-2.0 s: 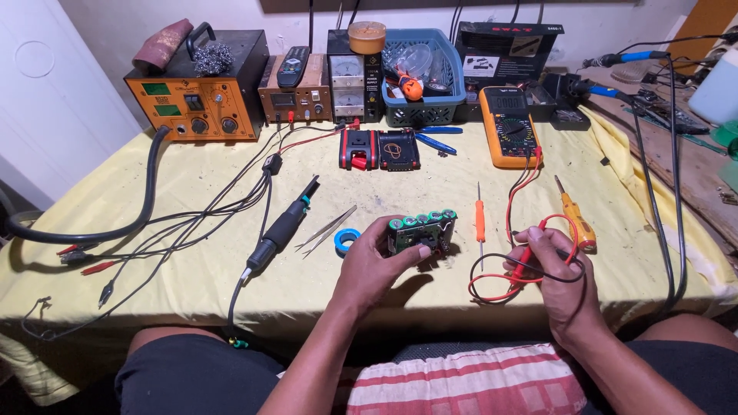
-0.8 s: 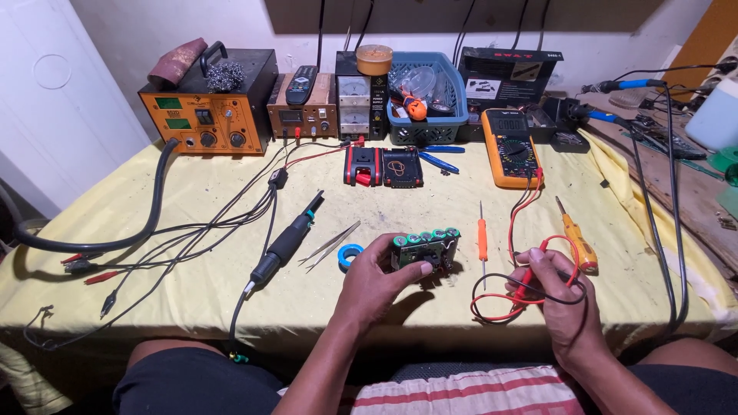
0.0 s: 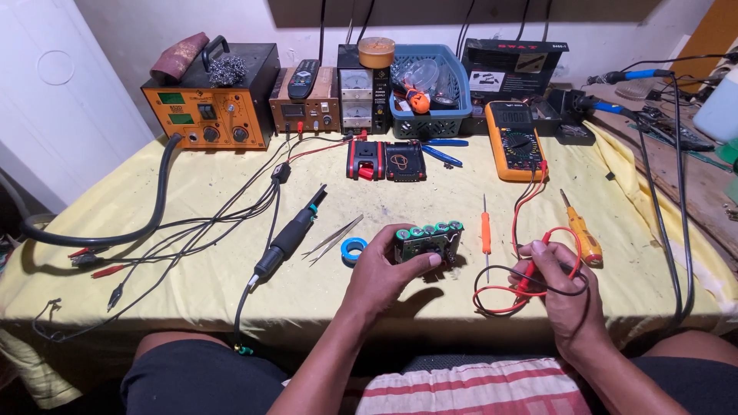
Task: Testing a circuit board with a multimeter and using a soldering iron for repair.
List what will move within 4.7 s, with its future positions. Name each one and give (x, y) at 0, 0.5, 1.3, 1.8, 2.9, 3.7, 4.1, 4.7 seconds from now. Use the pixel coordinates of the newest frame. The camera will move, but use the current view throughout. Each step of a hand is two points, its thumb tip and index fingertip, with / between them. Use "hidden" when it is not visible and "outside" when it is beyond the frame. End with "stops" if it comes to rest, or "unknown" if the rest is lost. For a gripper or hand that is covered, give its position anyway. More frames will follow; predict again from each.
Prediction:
left hand: (437, 258)/(419, 234) (434, 273)/(417, 236) (413, 257)/(413, 233) (405, 244)/(398, 218) (404, 241)/(383, 209) (407, 249)/(394, 217) (405, 245)/(399, 220) (407, 250)/(395, 213)

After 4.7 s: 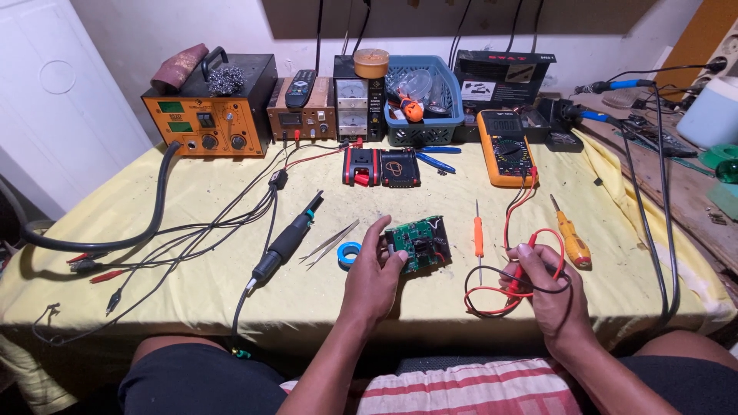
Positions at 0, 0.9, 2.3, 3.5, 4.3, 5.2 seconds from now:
left hand: (401, 253)/(389, 217) (408, 270)/(402, 233) (393, 260)/(400, 234) (402, 271)/(401, 237) (406, 268)/(403, 238) (402, 230)/(403, 225)

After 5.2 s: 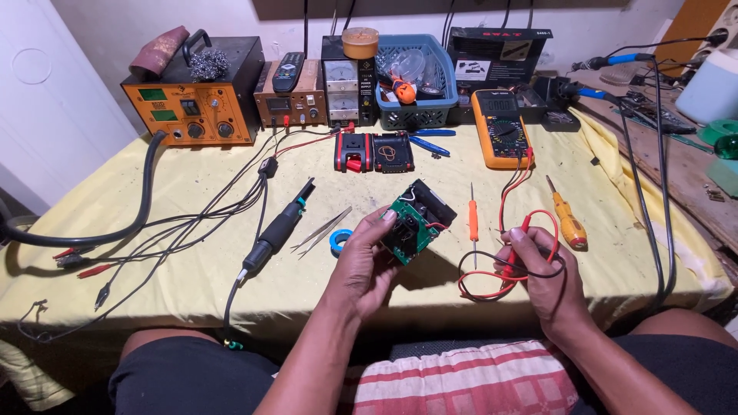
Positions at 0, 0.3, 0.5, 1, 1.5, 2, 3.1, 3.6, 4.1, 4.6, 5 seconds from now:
green battery pack with circuit board: (415, 220) (401, 228) (393, 228) (375, 232) (370, 234) (370, 236) (370, 236) (371, 236) (373, 235) (378, 237) (399, 220)
left hand: (395, 216)/(396, 211) (380, 217)/(396, 221) (375, 209)/(397, 222) (365, 215)/(409, 229) (372, 231)/(417, 229) (381, 237)/(423, 229) (378, 237)/(422, 228) (379, 235)/(423, 227) (370, 228)/(421, 229) (363, 222)/(413, 233) (371, 193)/(405, 212)

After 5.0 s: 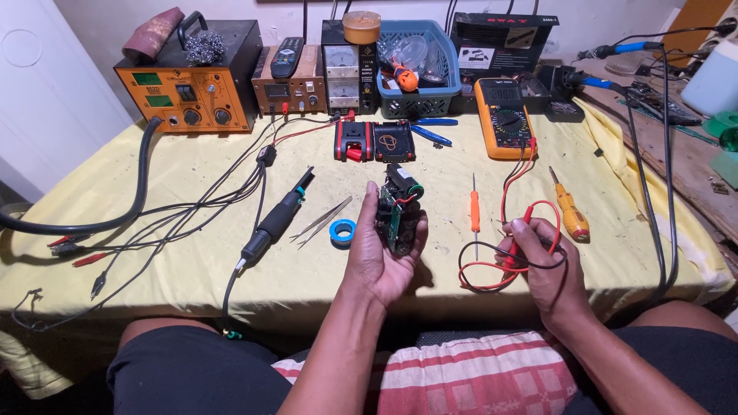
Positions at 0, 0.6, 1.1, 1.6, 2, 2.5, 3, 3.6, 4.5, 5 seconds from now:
green battery pack with circuit board: (399, 210) (398, 211) (401, 214) (399, 214) (398, 203) (404, 211) (402, 215) (401, 213) (414, 238) (415, 232)
left hand: (371, 182)/(405, 202) (388, 192)/(375, 210) (386, 190)/(380, 210) (395, 197)/(377, 212) (419, 212)/(380, 197) (419, 232)/(391, 207) (424, 240)/(387, 208) (429, 229)/(393, 206) (412, 214)/(404, 213) (425, 266)/(397, 217)

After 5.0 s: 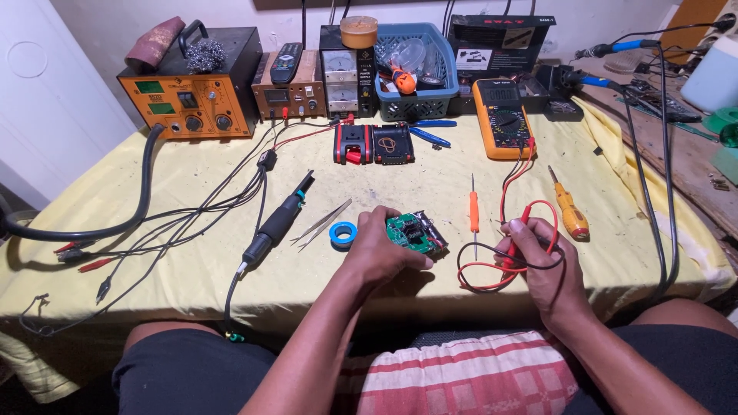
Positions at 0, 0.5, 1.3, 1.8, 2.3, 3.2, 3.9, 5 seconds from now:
green battery pack with circuit board: (414, 235) (423, 243) (423, 235) (413, 238) (404, 234) stops
left hand: (424, 269)/(397, 221) (421, 270)/(407, 221) (455, 253)/(414, 213) (415, 269)/(411, 194) (405, 243)/(405, 220) (402, 254)/(402, 245) (407, 261)/(403, 246) (328, 223)/(325, 212)
right hand: (515, 221)/(504, 231) (515, 222)/(504, 232) (516, 221)/(505, 230) (513, 223)/(504, 227) (499, 232)/(506, 219) (516, 259)/(513, 228) (557, 262)/(527, 236) (542, 226)/(525, 215)

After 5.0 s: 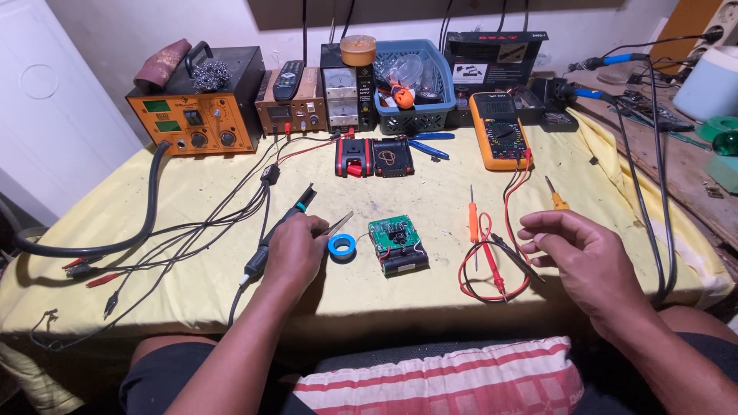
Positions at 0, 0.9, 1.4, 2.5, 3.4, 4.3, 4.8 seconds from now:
metal tweezers: (330, 232) (372, 253) (377, 264) (371, 263) (371, 264) (376, 272) (383, 253)
left hand: (329, 236)/(326, 225) (394, 243)/(386, 251) (394, 252)/(391, 256) (389, 251)/(384, 253) (391, 251)/(385, 252) (394, 252)/(382, 260) (378, 251)/(368, 267)
right hand: (537, 237)/(521, 226) (529, 259)/(518, 247) (526, 266)/(516, 255) stops

